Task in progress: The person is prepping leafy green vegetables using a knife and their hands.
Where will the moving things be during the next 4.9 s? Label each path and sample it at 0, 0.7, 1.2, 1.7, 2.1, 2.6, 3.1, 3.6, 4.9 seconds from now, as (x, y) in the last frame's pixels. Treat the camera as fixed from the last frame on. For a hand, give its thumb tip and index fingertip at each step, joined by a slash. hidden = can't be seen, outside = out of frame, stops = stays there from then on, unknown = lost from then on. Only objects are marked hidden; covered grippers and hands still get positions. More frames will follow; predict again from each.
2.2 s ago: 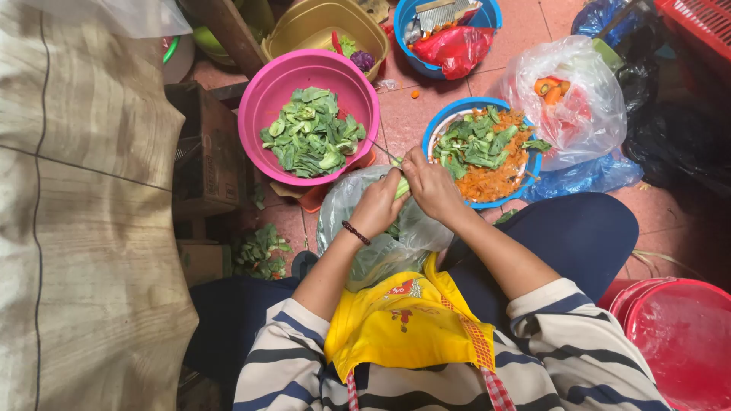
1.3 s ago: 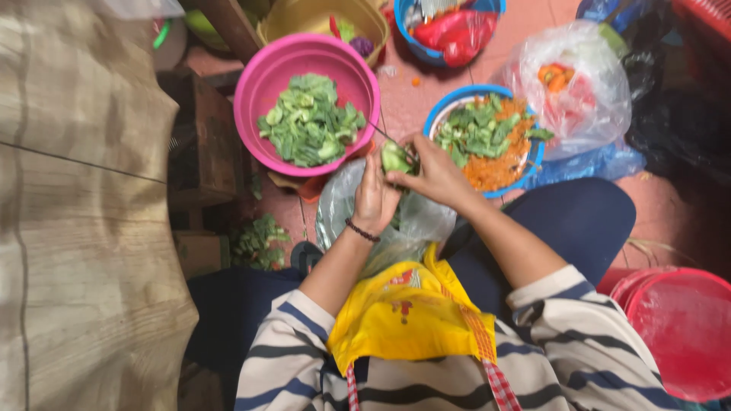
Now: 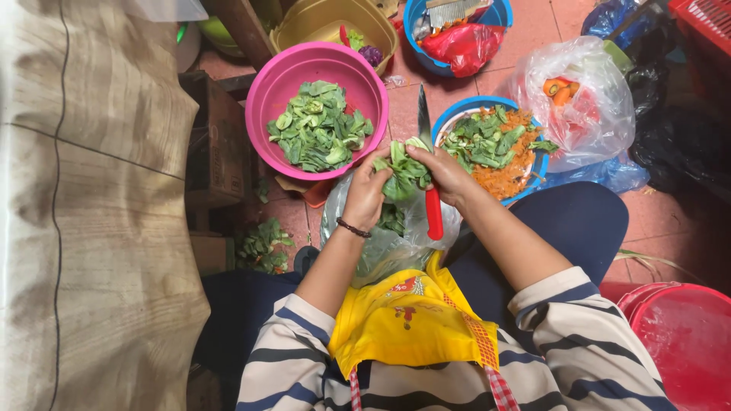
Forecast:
red-handled knife: (428, 161) (386, 127) (395, 129) (413, 133) (405, 132) (529, 114) (530, 118) (502, 129) (414, 174)
clear plastic bag of greens: (388, 229) (388, 229) (388, 229) (388, 229) (388, 229) (395, 217) stops
leafy green sprout: (403, 169) (337, 156) (368, 160) (383, 168) (368, 168) hidden hidden hidden hidden
leafy green sprout: hidden hidden hidden hidden hidden hidden hidden (396, 208) (402, 184)
left hand: (391, 171)/(389, 151) (329, 150)/(335, 132) (360, 164)/(360, 145) (378, 168)/(372, 145) (375, 178)/(359, 139) (385, 223)/(383, 221) (378, 226)/(376, 224) (396, 216)/(395, 178) (407, 187)/(400, 178)
right hand: (408, 146)/(412, 156) (354, 117)/(361, 84) (372, 146)/(364, 124) (391, 156)/(386, 135) (380, 139)/(391, 138) (506, 111)/(526, 99) (513, 128)/(524, 115) (487, 140)/(487, 126) (406, 173)/(403, 163)

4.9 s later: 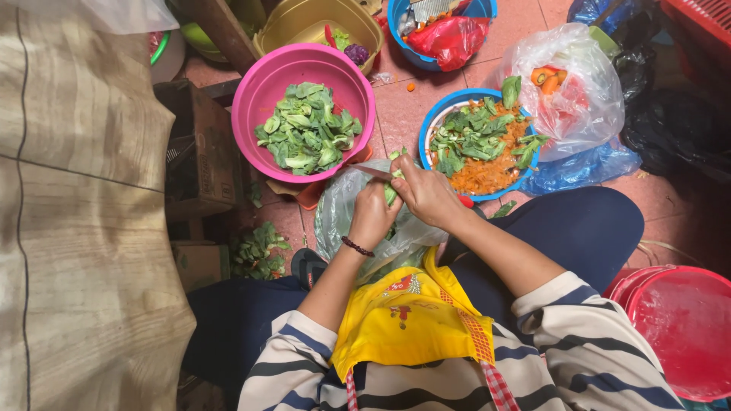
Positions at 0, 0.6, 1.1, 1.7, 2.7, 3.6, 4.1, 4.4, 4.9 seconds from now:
red-handled knife: (402, 182) (413, 178) (486, 121) (426, 167) (422, 170) (427, 166) (412, 169) (424, 159) (429, 157)
leafy green sprout: (392, 191) (400, 202) (388, 187) (395, 181) (391, 180) (390, 183) (395, 181) (391, 175) (384, 175)
left hand: (398, 194)/(390, 185) (410, 207)/(400, 191) (359, 170)/(402, 168) (374, 172)/(381, 156) (392, 176)/(378, 161) (365, 170)/(373, 159) (375, 170)/(374, 163) (375, 170)/(371, 153) (374, 164)/(369, 155)
right hand: (394, 181)/(391, 170) (406, 181)/(406, 180) (468, 124)/(482, 103) (408, 183)/(405, 159) (402, 183)/(404, 172) (403, 186)/(399, 171) (385, 205)/(397, 160) (405, 186)/(402, 167) (407, 185)/(400, 162)

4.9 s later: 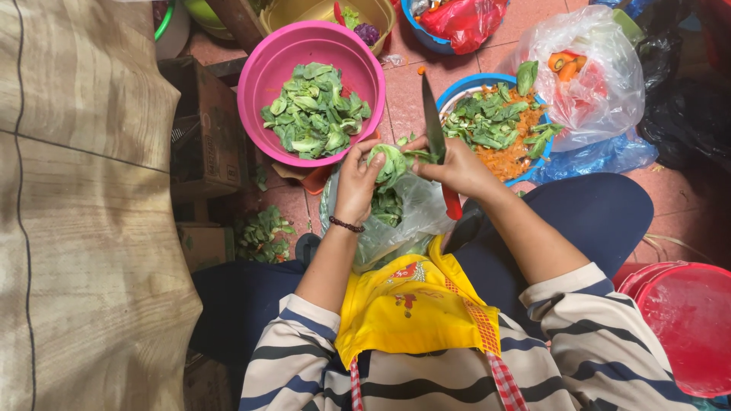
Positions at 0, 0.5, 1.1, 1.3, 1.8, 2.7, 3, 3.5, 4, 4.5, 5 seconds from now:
red-handled knife: (437, 147) (432, 153) (516, 86) (513, 99) (413, 175) (439, 163) (451, 134) (521, 94) (423, 167) (436, 158) (413, 185)
clear plastic bag of greens: (388, 211) (388, 211) (388, 211) (388, 211) (391, 211) (390, 205) (405, 204) (395, 210) stops
leafy green sprout: (389, 164) (392, 166) (362, 167) (320, 134) (313, 150) hidden hidden hidden hidden hidden hidden
leafy green sprout: hidden hidden hidden hidden hidden (395, 207) (395, 191) (399, 184) (403, 174) (403, 173) (392, 171)
left hand: (381, 153)/(375, 143) (393, 162)/(380, 154) (366, 169)/(379, 147) (302, 136)/(342, 126) (376, 204)/(377, 209) (414, 213)/(403, 206) (393, 190)/(389, 179) (398, 185)/(396, 159) (425, 195)/(397, 154) (422, 189)/(408, 154) (399, 186)/(386, 161)
right hand: (414, 175)/(408, 151) (409, 172)/(409, 161) (481, 104)/(486, 97) (484, 110)/(496, 87) (407, 181)/(413, 181) (422, 170)/(419, 154) (437, 151)/(438, 141) (516, 86)/(515, 77) (403, 187)/(406, 156) (414, 161)/(417, 171) (410, 187)/(400, 149)

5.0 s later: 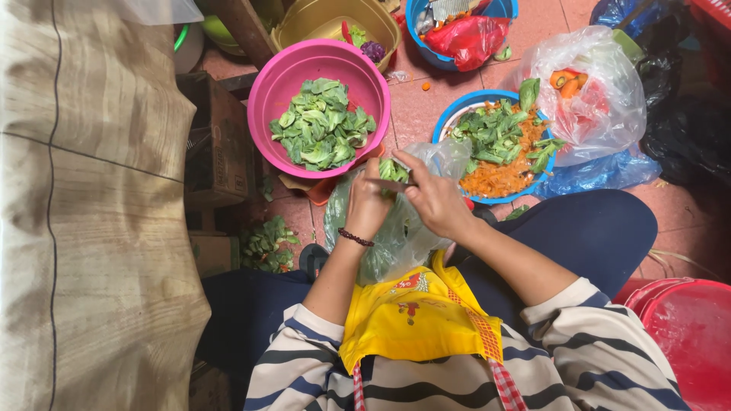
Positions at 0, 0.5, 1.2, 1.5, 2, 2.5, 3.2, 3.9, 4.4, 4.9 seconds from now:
red-handled knife: (411, 187) (418, 162) (412, 170) (407, 179) (411, 174) (412, 171) (553, 141) (438, 159) (449, 151) (445, 161)
leafy green sprout: (392, 174) (401, 180) (397, 179) (394, 175) (405, 180) (400, 179) (396, 193) (409, 196) (411, 191) (415, 190)
left hand: (398, 188)/(385, 164) (393, 176)/(396, 164) (411, 193)/(390, 154) (401, 190)/(394, 162) (402, 191)/(402, 178) (399, 189)/(391, 188) (382, 179)/(409, 170) (388, 163)/(420, 169) (405, 183)/(419, 169) (393, 171)/(423, 165)
right hand: (409, 189)/(399, 152) (425, 155)/(401, 152) (415, 168)/(401, 157) (408, 177)/(390, 155) (402, 174)/(400, 162) (407, 172)/(408, 166) (500, 116)/(546, 84) (412, 181)/(412, 169) (431, 183)/(421, 156) (426, 188)/(424, 171)

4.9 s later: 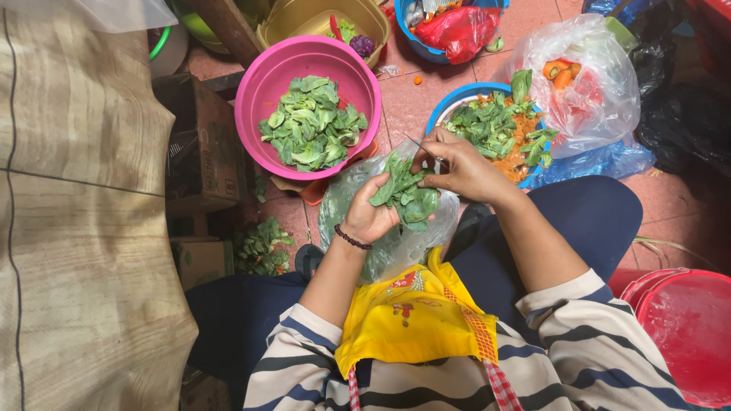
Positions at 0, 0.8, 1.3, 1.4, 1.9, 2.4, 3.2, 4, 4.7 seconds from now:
red-handled knife: (436, 160) (451, 164) (439, 166) (437, 166) (434, 162) (571, 101) (482, 134) (474, 215) (428, 195)
leafy green sprout: (405, 191) (402, 189) (407, 195) (408, 196) (402, 194) (383, 194) (282, 134) stops
left hand: (384, 171)/(415, 164) (382, 172)/(412, 151) (392, 173)/(416, 164) (396, 180)/(412, 165) (400, 188)/(407, 172) (376, 178)/(400, 159) (312, 150)/(308, 142) (380, 219)/(378, 217) (382, 234)/(383, 219)
right hand: (418, 188)/(415, 171) (426, 189)/(418, 173) (416, 177)/(419, 169) (416, 177)/(420, 169) (416, 170)/(409, 164) (558, 89)/(580, 64) (461, 143)/(456, 136) (426, 216)/(434, 210) (413, 197)/(420, 200)

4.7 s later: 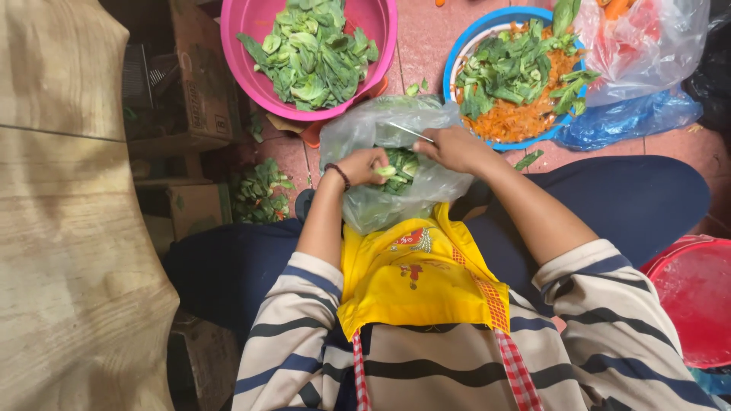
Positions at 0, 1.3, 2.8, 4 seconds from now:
red-handled knife: (434, 142) (431, 119) (539, 50) (422, 131)
leafy green sprout: (393, 171) (410, 135) (285, 70) hidden
left hand: (381, 182)/(383, 167) (426, 140)/(418, 128) (322, 105)/(266, 54) (398, 127)/(395, 121)
right hand: (417, 142)/(425, 147) (431, 112)/(424, 118) (539, 33)/(538, 31) (415, 129)/(408, 123)

